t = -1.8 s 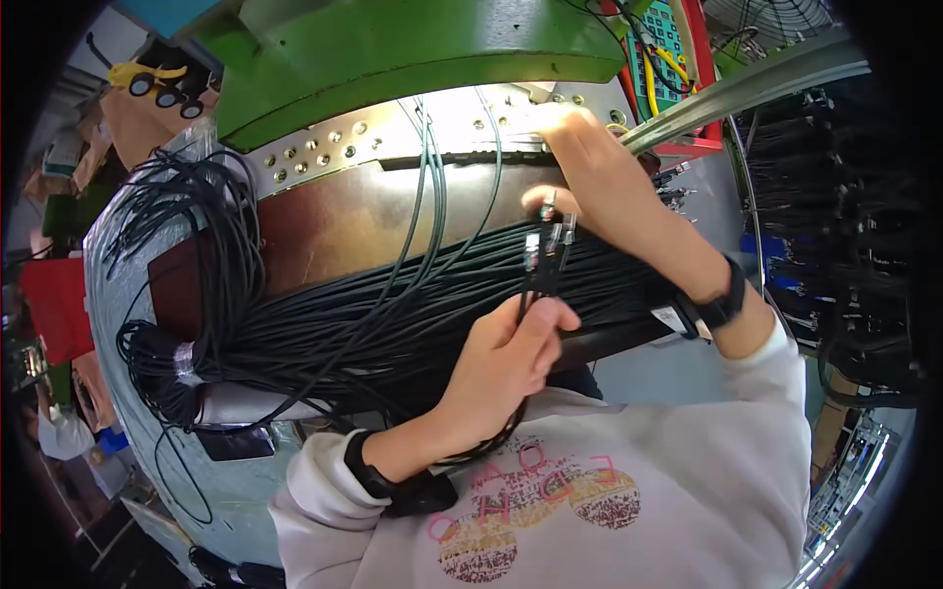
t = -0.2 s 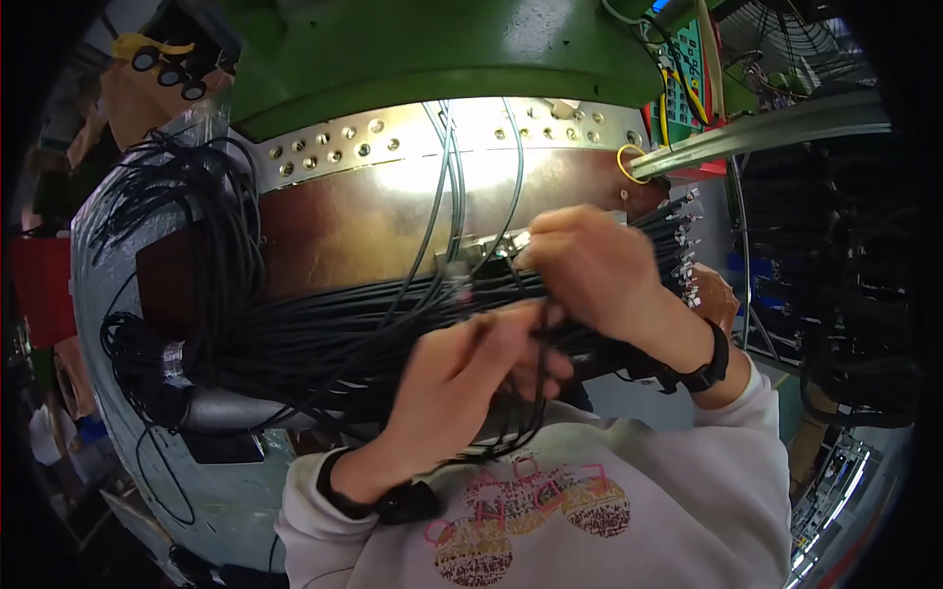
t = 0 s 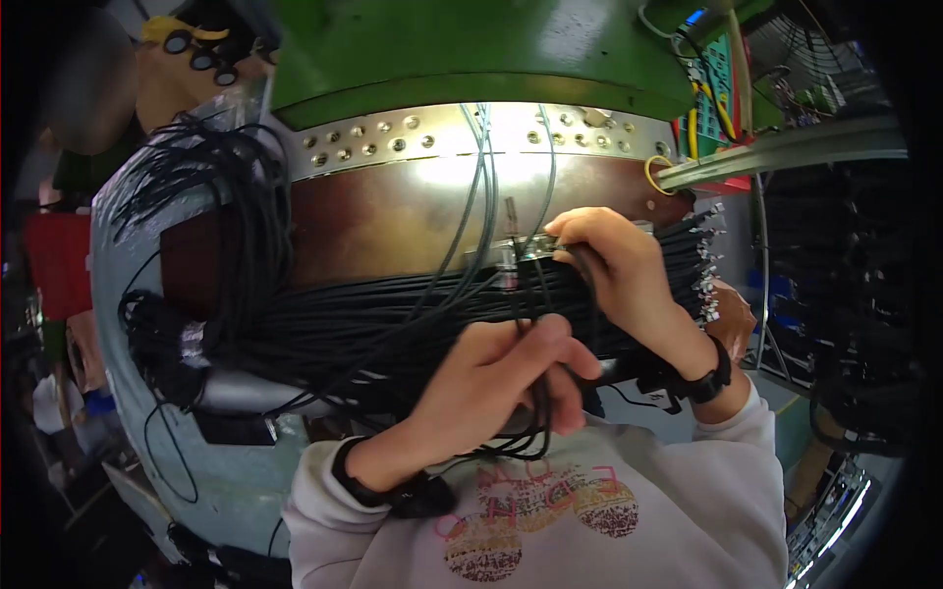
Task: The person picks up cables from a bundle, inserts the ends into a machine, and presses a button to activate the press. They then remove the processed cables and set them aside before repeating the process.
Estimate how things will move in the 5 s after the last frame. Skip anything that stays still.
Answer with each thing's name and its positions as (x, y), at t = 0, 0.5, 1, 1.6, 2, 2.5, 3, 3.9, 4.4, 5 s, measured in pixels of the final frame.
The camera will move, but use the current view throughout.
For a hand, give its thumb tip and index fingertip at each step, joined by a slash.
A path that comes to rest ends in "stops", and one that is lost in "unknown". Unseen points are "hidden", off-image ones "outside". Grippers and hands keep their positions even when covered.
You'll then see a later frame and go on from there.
slotted metal fixture bar: (533, 247) (533, 247) (533, 247) (533, 247) (533, 247) (556, 252) (560, 251) (560, 251) (560, 251) (447, 95)
slotted metal fixture bar: hidden hidden hidden hidden hidden hidden (472, 40) (413, 125) (504, 138) (520, 156)
bunch of four black cables: (483, 199) (483, 199) (483, 199) (483, 199) (483, 199) (483, 199) (483, 199) (412, 245) (55, 341) hidden
bunch of four black cables: (536, 346) (602, 312) (611, 292) (571, 339) (593, 310) (586, 335) (586, 335) (586, 335) (586, 335) (528, 242)
black comb-shaped plastic runner: hidden hidden hidden hidden hidden hidden hidden (429, 124) (511, 139) (521, 165)
left hand: (547, 313)/(575, 366) (603, 274)/(621, 337) (618, 273)/(617, 323) (592, 286)/(586, 368) (649, 340)/(632, 390) (510, 279)/(515, 259) (435, 108)/(434, 97) (430, 264)/(446, 323) unknown
right hand: (564, 251)/(566, 238) (598, 211)/(584, 207) (636, 198)/(620, 195) (599, 249)/(600, 234) (621, 255)/(619, 243) (626, 256)/(625, 242) (622, 192)/(613, 172) (488, 133)/(496, 151) (578, 144)/(570, 130) (539, 121)/(516, 92)

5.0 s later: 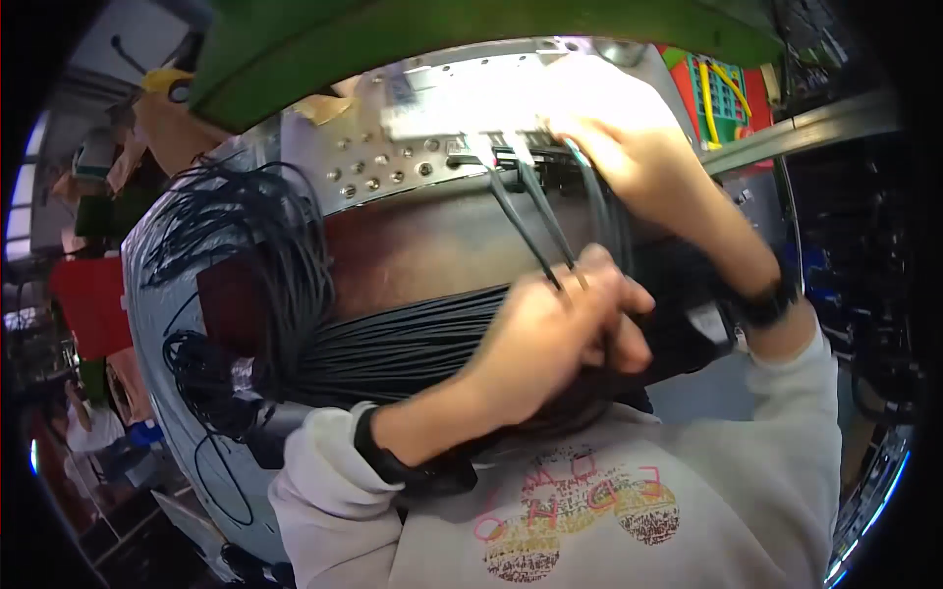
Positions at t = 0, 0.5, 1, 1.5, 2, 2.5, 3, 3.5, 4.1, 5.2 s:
slotted metal fixture bar: (471, 115) (477, 91) (481, 74) (485, 75) hidden hidden hidden hidden hidden hidden
slotted metal fixture bar: (498, 150) (498, 150) (498, 150) (498, 150) (498, 150) (498, 150) (498, 150) (542, 196) (520, 264) (520, 264)
bunch of four black cables: (567, 250) (476, 214) (391, 256) stops
bunch of four black cables: hidden hidden hidden hidden hidden hidden hidden hidden (441, 322) (538, 342)
black comb-shaped plastic runner: (504, 163) (504, 163) (504, 163) (504, 163) (504, 163) (504, 163) (504, 163) (548, 166) hidden hidden
left hand: (587, 254)/(609, 285) (466, 62)/(473, 80) (429, 81)/(445, 56) (406, 399)/(432, 364) (408, 422)/(397, 398) (400, 410)/(392, 385) (584, 351)/(587, 310) (471, 228)/(449, 186) (439, 342)/(447, 316) (549, 372)/(584, 372)
right hand: (564, 130)/(538, 103) (575, 70)/(569, 81) (534, 86)/(521, 56) (786, 243)/(785, 202) (661, 358)/(674, 333) (663, 347)/(667, 324) (610, 217)/(606, 149) (577, 177)/(579, 169) (608, 344)/(602, 269) (587, 257)/(584, 225)

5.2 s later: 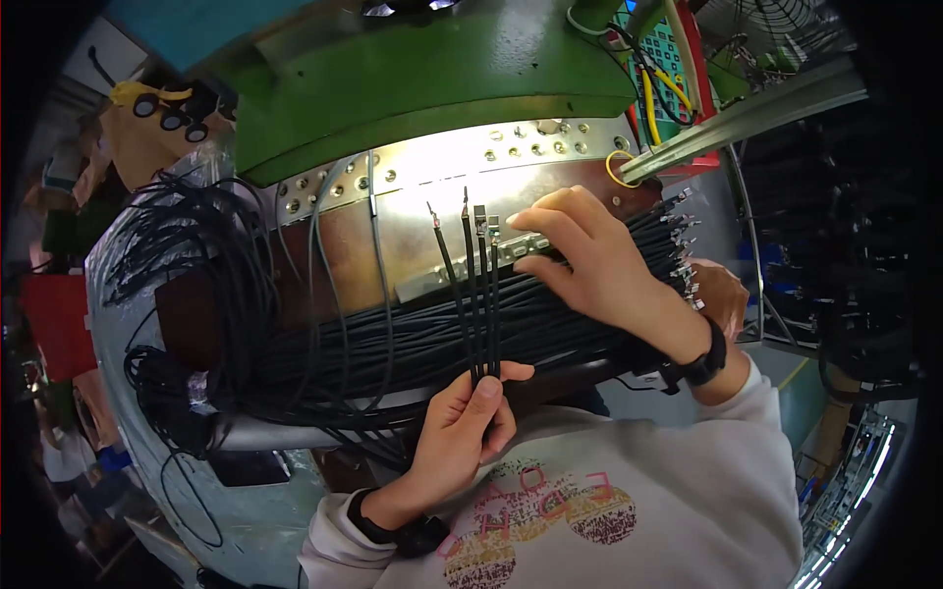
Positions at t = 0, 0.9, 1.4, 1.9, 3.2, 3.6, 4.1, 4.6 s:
slotted metal fixture bar: hidden hidden hidden hidden hidden hidden (443, 70) (448, 191)
slotted metal fixture bar: (474, 265) (474, 265) (474, 265) (474, 265) (504, 260) (519, 259) stops
bunch of four black cables: (336, 265) (336, 265) (336, 265) (336, 265) (336, 265) (449, 175) (436, 222) (117, 382)
bunch of four black cables: (480, 346) (451, 380) (479, 372) (528, 369) (552, 345) (538, 352) stops
left hand: (489, 374)/(527, 373) (459, 411)/(501, 428) (486, 416)/(516, 435) (536, 421)/(551, 423) (485, 305)/(474, 259) (451, 98)/(470, 116) (428, 154)/(476, 184) (57, 368)/(70, 387)
right hand: (524, 260)/(518, 228) (485, 289)/(466, 277) (487, 275)/(489, 262) (539, 249)/(537, 239) (547, 254)/(563, 245) (520, 67)/(518, 63) (490, 46)/(486, 66) (509, 201)/(500, 171)

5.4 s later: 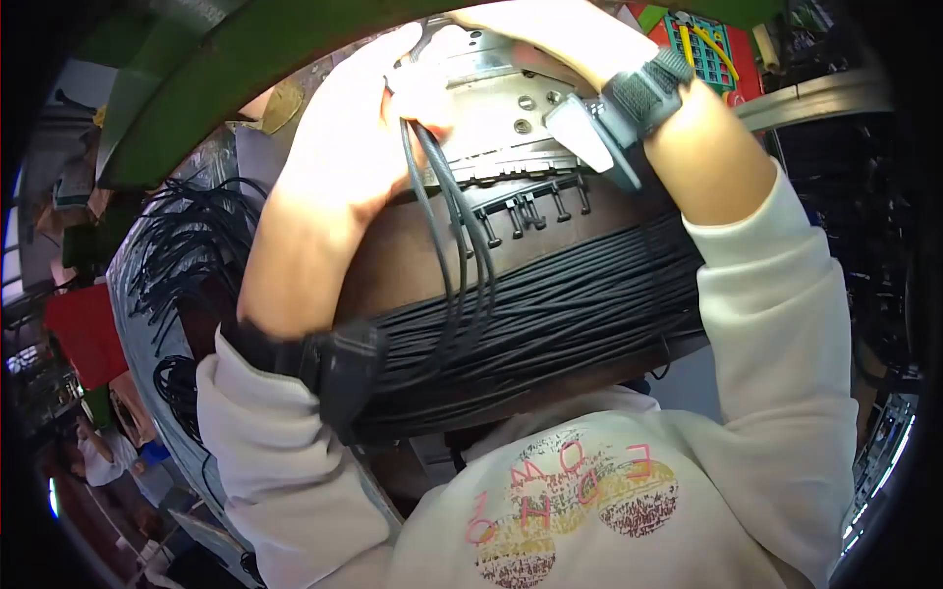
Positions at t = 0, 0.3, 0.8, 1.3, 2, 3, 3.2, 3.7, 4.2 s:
slotted metal fixture bar: (504, 174) (504, 174) (504, 174) (504, 174) (504, 174) (504, 174) (504, 174) (502, 166) (549, 197)
bunch of four black cables: (454, 221) (471, 205) (432, 229) stops
bunch of four black cables: hidden hidden hidden hidden hidden hidden hidden (432, 371) (634, 357)
black comb-shaped plastic runner: (523, 209) (523, 209) (523, 209) (523, 209) (523, 209) (597, 194) (772, 208) hidden hidden
left hand: (414, 32)/(448, 48) (419, 59)/(438, 67) (389, 70)/(395, 26) (452, 517)/(473, 471) (405, 418)/(389, 395) (430, 374)/(423, 307) (393, 351)/(389, 311) (447, 376)/(433, 365) (606, 410)/(621, 438)
right hand: (499, 38)/(485, 40) (521, 47)/(512, 43) (493, 40)/(490, 23) (801, 234)/(806, 210) (663, 327)/(663, 304) (662, 210)/(644, 180) (815, 226)/(808, 188) (546, 160)/(536, 129) (602, 191)/(590, 168)

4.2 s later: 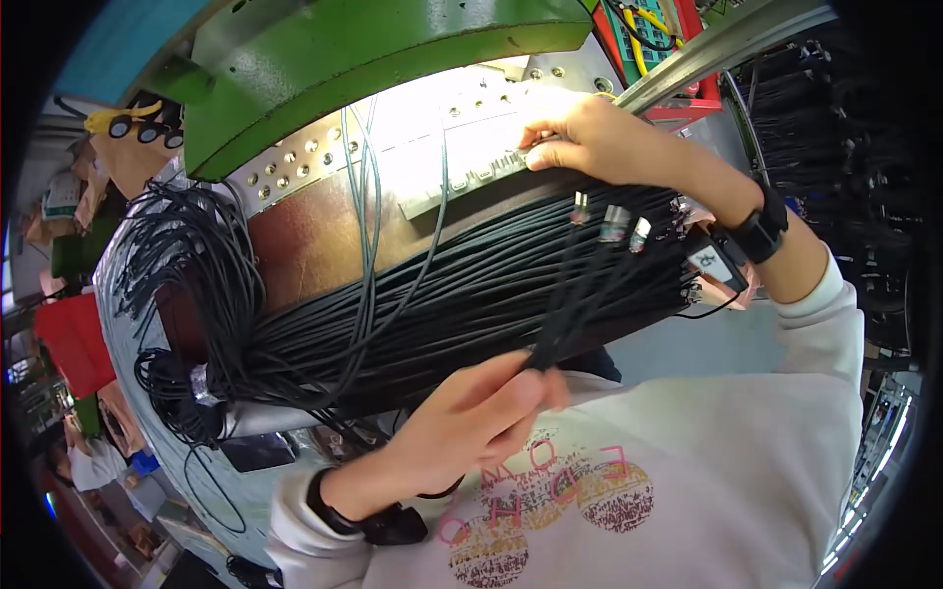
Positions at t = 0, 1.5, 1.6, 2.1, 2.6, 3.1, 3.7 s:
slotted metal fixture bar: (479, 177) (461, 228) (461, 228) (461, 228) (461, 228) (461, 228) (490, 213)
bunch of four black cables: (567, 324) (455, 341) (452, 341) (474, 325) (520, 320) (523, 309) (528, 307)
left hand: (536, 377)/(562, 410) (452, 372)/(495, 366) (450, 371)/(495, 370) (479, 367)/(520, 387) (533, 362)/(553, 354) (533, 349)/(554, 367) (433, 248)/(428, 245)
right hand: (534, 168)/(524, 148) (493, 238)/(493, 224) (487, 240)/(491, 225) (474, 235)/(479, 219) (527, 219)/(532, 201) (539, 204)/(542, 192) (560, 206)/(557, 194)

